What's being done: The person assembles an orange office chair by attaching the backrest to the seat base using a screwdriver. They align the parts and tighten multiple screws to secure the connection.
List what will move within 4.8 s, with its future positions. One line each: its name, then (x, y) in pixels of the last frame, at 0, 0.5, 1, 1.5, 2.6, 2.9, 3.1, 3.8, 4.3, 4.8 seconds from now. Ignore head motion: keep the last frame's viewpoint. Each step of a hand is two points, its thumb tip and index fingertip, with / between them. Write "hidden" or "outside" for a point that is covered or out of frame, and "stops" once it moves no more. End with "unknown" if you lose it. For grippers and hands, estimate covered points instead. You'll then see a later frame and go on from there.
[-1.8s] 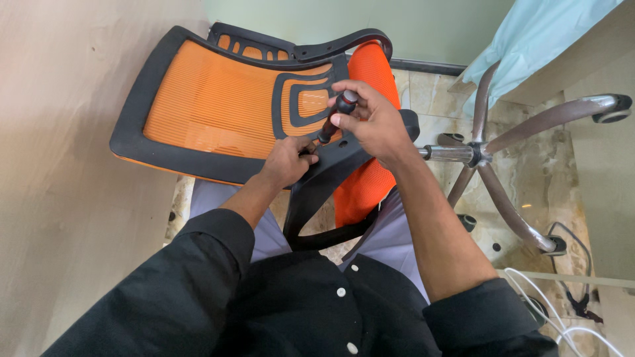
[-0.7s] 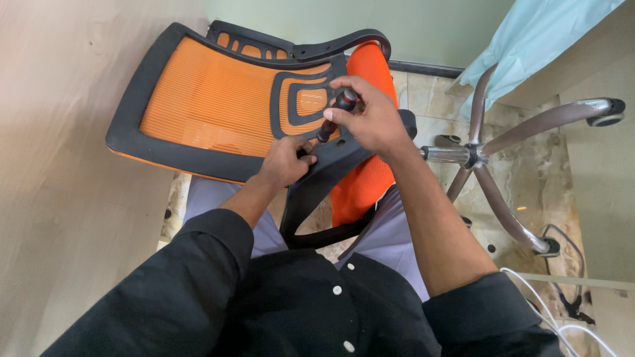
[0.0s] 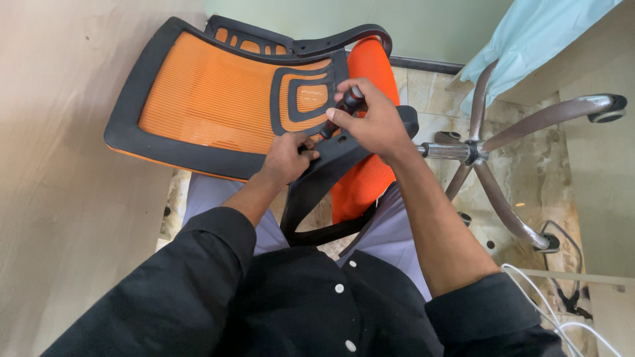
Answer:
right hand: (329, 113)/(338, 90) (334, 116)/(330, 96) (329, 110)/(329, 88) (329, 114)/(328, 87) (331, 108)/(341, 95) (332, 110)/(337, 97) (323, 111)/(332, 103) (332, 109)/(337, 95) (338, 114)/(339, 95) (337, 109)/(341, 92)

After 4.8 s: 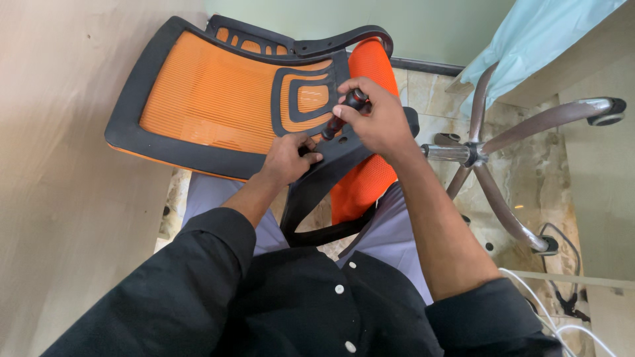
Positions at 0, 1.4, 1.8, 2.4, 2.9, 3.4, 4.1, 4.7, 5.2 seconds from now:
right hand: (338, 112)/(342, 94) (333, 112)/(343, 91) (337, 111)/(333, 89) (333, 108)/(336, 88) (333, 112)/(341, 97) (335, 114)/(347, 104) (331, 117)/(333, 100) (341, 120)/(338, 100) (335, 122)/(332, 102)

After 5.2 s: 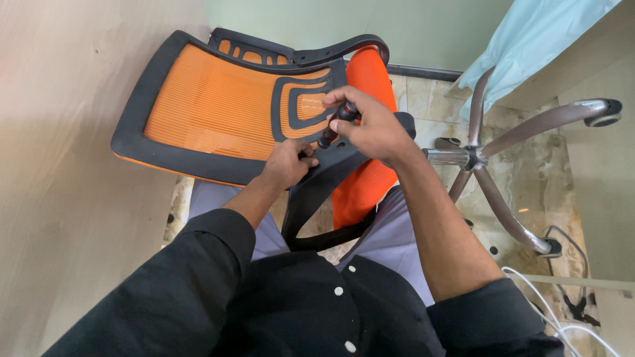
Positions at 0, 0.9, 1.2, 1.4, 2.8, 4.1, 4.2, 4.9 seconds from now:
right hand: (331, 126)/(328, 107) (325, 117)/(338, 109) (331, 117)/(347, 109) (325, 120)/(335, 109) (331, 111)/(352, 106) (332, 116)/(341, 103) (328, 112)/(349, 110) (324, 122)/(335, 111)

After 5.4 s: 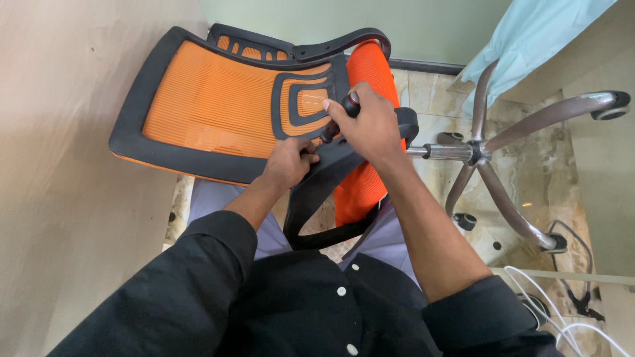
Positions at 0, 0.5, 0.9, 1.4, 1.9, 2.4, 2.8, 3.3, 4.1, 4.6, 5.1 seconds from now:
right hand: (329, 107)/(355, 107) (329, 111)/(350, 105) (328, 115)/(348, 107) (328, 112)/(352, 106) (329, 115)/(348, 108) (331, 114)/(348, 106) (333, 119)/(342, 100) (332, 117)/(344, 97) (327, 112)/(348, 107) stops

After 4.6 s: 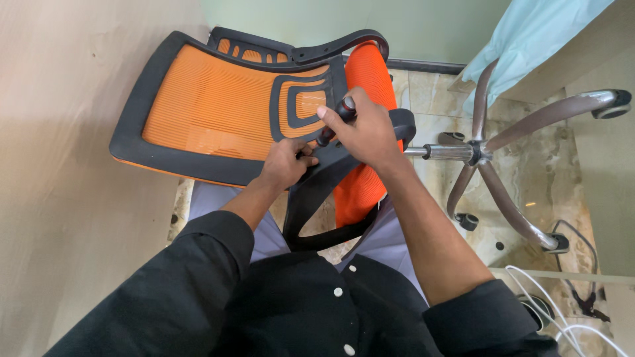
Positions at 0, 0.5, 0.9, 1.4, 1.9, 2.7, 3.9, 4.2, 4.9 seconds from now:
right hand: (322, 113)/(344, 111) (325, 118)/(344, 107) (328, 120)/(353, 110) (330, 114)/(346, 101) (323, 120)/(332, 110) (329, 113)/(341, 102) (324, 126)/(320, 98) (309, 118)/(330, 117) (322, 117)/(332, 89)

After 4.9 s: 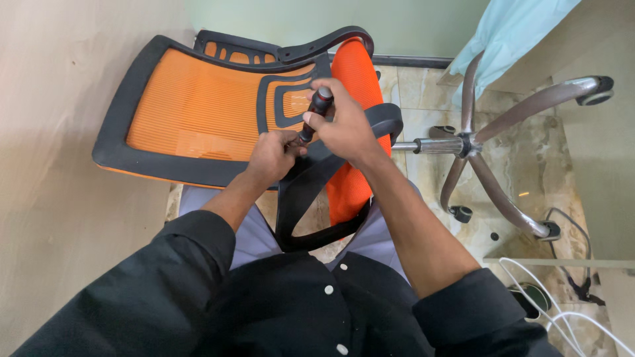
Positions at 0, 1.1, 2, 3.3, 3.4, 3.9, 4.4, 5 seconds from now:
right hand: (305, 115)/(313, 87) (313, 118)/(313, 88) (300, 121)/(314, 106) (304, 113)/(321, 104) (306, 113)/(308, 87) (300, 115)/(304, 87) (313, 110)/(318, 88) (307, 113)/(322, 99)

